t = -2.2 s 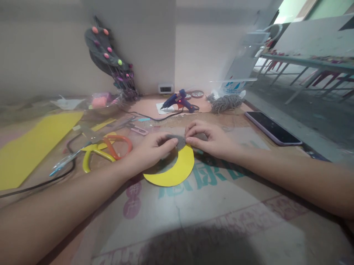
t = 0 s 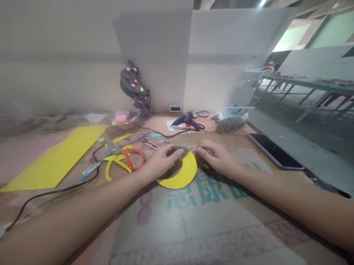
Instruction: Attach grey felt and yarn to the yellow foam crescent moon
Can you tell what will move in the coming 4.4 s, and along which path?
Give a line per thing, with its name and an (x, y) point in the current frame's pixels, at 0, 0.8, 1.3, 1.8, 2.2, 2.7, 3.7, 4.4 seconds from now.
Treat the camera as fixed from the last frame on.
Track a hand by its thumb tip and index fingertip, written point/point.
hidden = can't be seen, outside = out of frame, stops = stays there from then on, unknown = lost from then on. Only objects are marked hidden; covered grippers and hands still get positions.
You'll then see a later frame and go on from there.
yellow foam crescent moon with grey yarn-wrapped tip: (187, 171) (188, 171) (186, 169) (188, 168) (188, 177) (189, 178) (189, 182) (190, 181)
small pink thread snips: (151, 145) (151, 145) (151, 145) (151, 145) (151, 145) (151, 145) (151, 145) (147, 132)
right hand: (197, 149)/(199, 158) (197, 150)/(199, 158) (192, 160)/(195, 163) (193, 156)/(196, 162) (205, 139)/(209, 152) (200, 143)/(199, 150) (163, 140)/(164, 137) (159, 134)/(153, 134)

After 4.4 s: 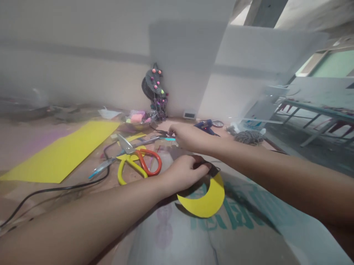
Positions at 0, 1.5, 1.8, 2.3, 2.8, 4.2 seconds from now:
yellow foam crescent moon with grey yarn-wrapped tip: (215, 197) (214, 186) (215, 186) (214, 187) (215, 181) (213, 185)
small pink thread snips: (165, 134) (244, 177) (244, 177) (241, 178) (243, 173) (243, 177)
left hand: (209, 166)/(208, 174) (213, 165)/(202, 172) (209, 162)/(203, 173) (208, 157)/(201, 169) (212, 163)/(204, 170) (210, 164)/(203, 168)
right hand: (178, 138)/(171, 138) (222, 174)/(224, 182) (222, 174)/(224, 183) (221, 176)/(222, 183) (223, 171)/(225, 179) (221, 174)/(223, 182)

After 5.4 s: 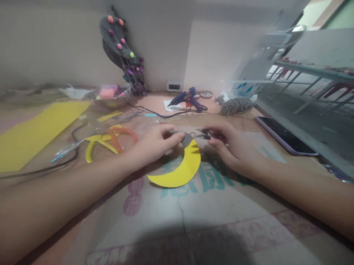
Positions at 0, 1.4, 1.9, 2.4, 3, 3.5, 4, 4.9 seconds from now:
small pink thread snips: (207, 135) (198, 143) (197, 143) (196, 145) (197, 145) (200, 137) (198, 146) (198, 144)
right hand: (209, 140)/(202, 130) (202, 145)/(197, 142) (202, 145)/(197, 143) (201, 146)/(197, 144) (201, 147)/(196, 145) (205, 142)/(200, 133) (202, 149)/(195, 143) (202, 147)/(197, 142)

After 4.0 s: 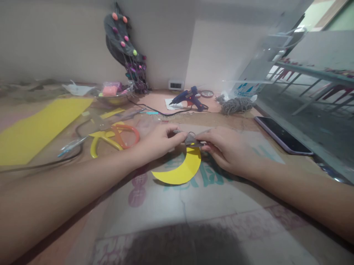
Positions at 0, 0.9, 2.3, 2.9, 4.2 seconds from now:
yellow foam crescent moon with grey yarn-wrapped tip: (190, 166) (191, 166) (194, 165) (194, 166) (198, 158)
small pink thread snips: (199, 144) (199, 142) (211, 116) (150, 106) (140, 127)
left hand: (188, 134)/(181, 145) (188, 134)/(182, 145) (190, 135)/(184, 146) (189, 136)/(190, 140) (190, 132)/(185, 140)
right hand: (203, 147)/(196, 141) (203, 145)/(198, 141) (215, 125)/(205, 112) (150, 111)/(138, 96) (205, 131)/(199, 119)

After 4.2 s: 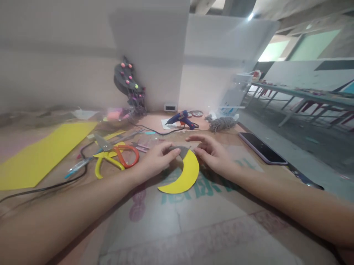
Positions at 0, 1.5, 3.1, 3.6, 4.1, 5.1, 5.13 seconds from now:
yellow foam crescent moon with grey yarn-wrapped tip: (190, 172) (192, 145) (195, 139) (195, 139) (196, 141) (189, 132) (189, 132)
blue hot glue gun: (181, 118) (181, 118) (181, 118) (180, 117) (186, 125) (207, 149) (207, 150)
left hand: (182, 150)/(179, 157) (174, 140)/(173, 139) (176, 142)/(171, 152) (176, 143)/(172, 152) (177, 143)/(173, 153) (172, 138)/(169, 146) (172, 138)/(169, 145)
right hand: (194, 149)/(189, 139) (196, 149)/(198, 149) (202, 133)/(204, 141) (184, 125)/(184, 121) unknown

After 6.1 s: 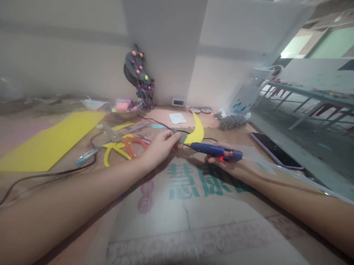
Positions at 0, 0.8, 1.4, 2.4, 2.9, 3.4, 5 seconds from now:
blue hot glue gun: (215, 151) (214, 150) (215, 150) (217, 146) (217, 145) (218, 143) hidden
right hand: (205, 157)/(206, 153) (203, 156)/(202, 149) (205, 156)/(200, 147) (208, 151)/(207, 150) unknown

